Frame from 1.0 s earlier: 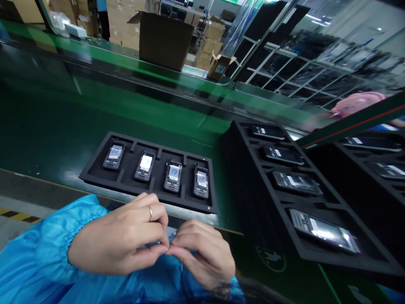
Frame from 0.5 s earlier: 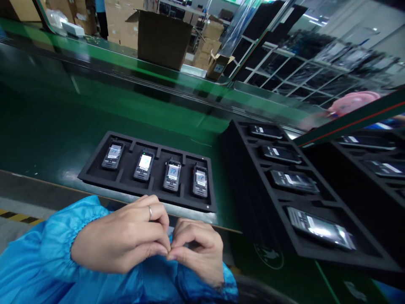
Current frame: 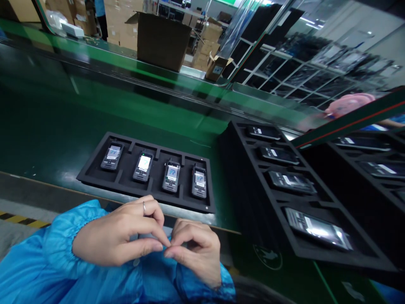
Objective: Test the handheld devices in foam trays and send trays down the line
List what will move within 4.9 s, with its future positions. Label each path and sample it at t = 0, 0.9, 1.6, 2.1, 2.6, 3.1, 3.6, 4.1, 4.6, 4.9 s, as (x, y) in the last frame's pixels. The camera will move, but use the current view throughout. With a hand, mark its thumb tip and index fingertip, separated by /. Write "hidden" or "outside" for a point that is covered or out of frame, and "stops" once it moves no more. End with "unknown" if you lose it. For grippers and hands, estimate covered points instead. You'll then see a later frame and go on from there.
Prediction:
black handheld device with screen and keypad: (142, 166) (142, 166) (142, 166) (146, 163) (144, 192) (140, 194) (145, 196) (145, 194) (149, 198) (150, 197)
left hand: (160, 245)/(167, 248) (123, 187)/(133, 191) (61, 160)/(14, 142) (155, 165)/(148, 148) (151, 183)/(150, 165) (146, 181)/(139, 162) (146, 203)/(141, 166) (149, 206)/(144, 167) (150, 209)/(145, 168) (148, 197)/(144, 168)
right hand: (162, 254)/(168, 253) (160, 195)/(161, 200) (159, 201)/(159, 204) (158, 200)/(158, 203) (148, 210)/(147, 207) (146, 214)/(153, 191) (138, 220)/(150, 188) (144, 213)/(151, 190) (148, 214)/(154, 192) (149, 211)/(154, 190)

